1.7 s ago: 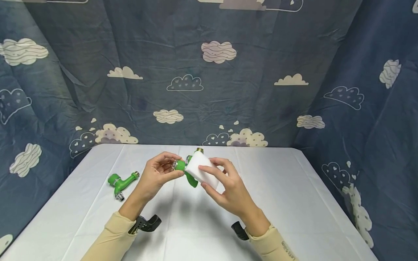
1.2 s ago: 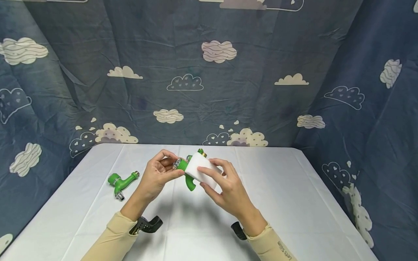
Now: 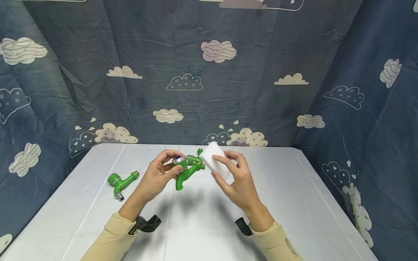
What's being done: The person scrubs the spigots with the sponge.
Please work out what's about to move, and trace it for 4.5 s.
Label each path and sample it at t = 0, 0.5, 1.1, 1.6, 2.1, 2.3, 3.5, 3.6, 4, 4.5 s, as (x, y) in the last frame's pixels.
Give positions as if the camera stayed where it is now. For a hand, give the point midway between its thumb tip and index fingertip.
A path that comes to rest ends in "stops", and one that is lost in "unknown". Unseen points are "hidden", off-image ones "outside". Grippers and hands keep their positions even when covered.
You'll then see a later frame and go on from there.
white sponge block: (216, 160) (198, 171) (207, 164) (215, 160) (209, 169) (213, 167) (212, 161) (210, 163) (214, 160) (204, 167)
green spigot with plain curved spout: (186, 172) (182, 179) (184, 167) (180, 162) (184, 169) (182, 167) (184, 166) (185, 166) (184, 167) (186, 171)
left hand: (190, 161) (187, 163) (194, 162) (184, 161) (189, 166) (187, 164) (188, 164) (189, 165) (190, 166) (195, 171)
right hand: (219, 165) (203, 176) (210, 169) (221, 161) (220, 165) (224, 163) (218, 164) (216, 165) (219, 163) (210, 172)

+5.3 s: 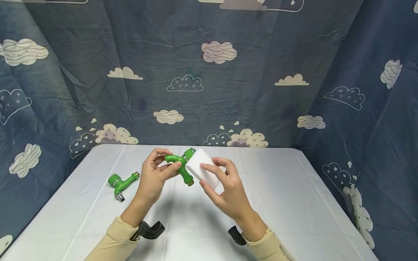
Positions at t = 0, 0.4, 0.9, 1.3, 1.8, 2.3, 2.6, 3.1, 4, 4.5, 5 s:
white sponge block: (203, 168) (201, 172) (214, 164) (212, 166) (214, 171) (208, 173) (211, 173) (207, 177) (212, 175) (218, 171) (213, 174)
green spigot with plain curved spout: (182, 162) (180, 162) (169, 153) (183, 161) (193, 174) (195, 179) (188, 168) (188, 173) (189, 174) (187, 173) (189, 179)
left hand: (184, 159) (181, 160) (168, 156) (182, 159) (198, 181) (204, 182) (196, 172) (195, 175) (195, 176) (194, 175) (196, 180)
right hand: (208, 174) (205, 178) (216, 168) (218, 166) (221, 173) (214, 178) (215, 178) (210, 182) (220, 171) (224, 167) (220, 171)

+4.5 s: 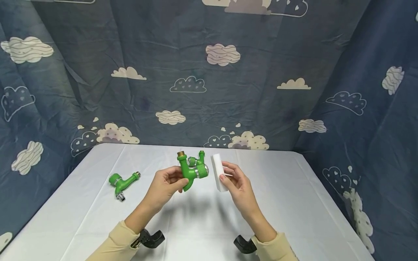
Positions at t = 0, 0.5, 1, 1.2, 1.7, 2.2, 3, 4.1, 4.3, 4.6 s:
white sponge block: (219, 173) (215, 176) (205, 179) (204, 180) (206, 178) (220, 172) (223, 172) (217, 175) (214, 175) (211, 176)
green spigot with plain curved spout: (189, 173) (191, 179) (187, 173) (185, 170) (186, 167) (175, 164) (196, 190) stops
left hand: (196, 176) (198, 181) (194, 174) (191, 170) (189, 172) (183, 169) (200, 192) (142, 167) (130, 168) (122, 173)
right hand: (226, 169) (222, 173) (212, 180) (209, 182) (212, 183) (224, 176) (227, 174) (221, 176) (218, 177) (216, 179)

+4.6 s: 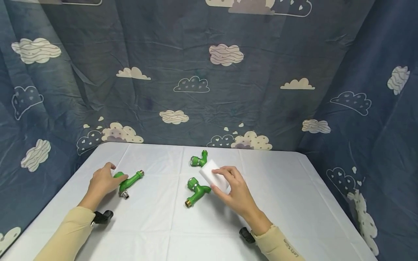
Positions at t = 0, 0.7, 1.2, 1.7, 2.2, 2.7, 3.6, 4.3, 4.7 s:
white sponge block: (214, 175) (216, 180) (221, 181) (222, 174) (219, 173) (220, 176) (229, 171) (219, 176) (226, 171)
green spigot with chrome nozzle: (127, 183) (126, 182) (129, 179) (150, 173) (187, 179) (196, 183) (192, 179) (201, 180) (199, 180)
left hand: (127, 172) (127, 173) (134, 167) (153, 161) (188, 166) (198, 169) (194, 166) (201, 174) (200, 174)
right hand: (218, 178) (218, 178) (224, 177) (226, 174) (221, 178) (220, 180) (228, 176) (218, 182) (226, 176)

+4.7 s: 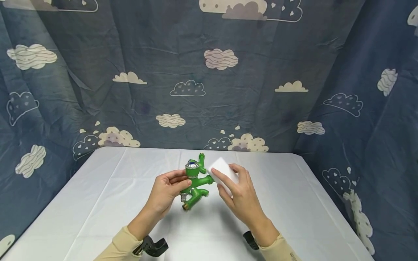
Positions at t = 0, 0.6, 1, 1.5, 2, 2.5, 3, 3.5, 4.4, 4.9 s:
white sponge block: (223, 173) (212, 178) (222, 172) (212, 181) (222, 172) (206, 181) (220, 175) (219, 180) (220, 179) (211, 179)
green spigot with chrome nozzle: (195, 181) (201, 188) (204, 190) (189, 186) (195, 179) (188, 179) (193, 181) stops
left hand: (196, 176) (204, 182) (205, 184) (200, 182) (197, 174) (194, 170) stops
right hand: (222, 178) (213, 183) (222, 176) (214, 184) (222, 177) (207, 189) (221, 178) (225, 173) (224, 173) (215, 183)

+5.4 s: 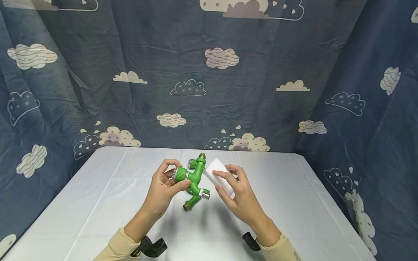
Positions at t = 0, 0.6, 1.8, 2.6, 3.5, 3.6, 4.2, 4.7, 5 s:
white sponge block: (219, 176) (215, 175) (214, 177) (212, 178) (221, 175) (219, 177) (213, 182) (225, 171) (216, 175)
green spigot with chrome nozzle: (195, 179) (191, 174) (192, 172) (195, 178) (191, 176) (191, 178) (194, 191) (186, 178) (190, 180)
left hand: (193, 174) (195, 174) (195, 171) (199, 174) (195, 180) (195, 181) (195, 190) (191, 181) (195, 182)
right hand: (221, 179) (222, 179) (215, 183) (214, 183) (227, 174) (225, 176) (218, 185) (229, 174) (224, 180)

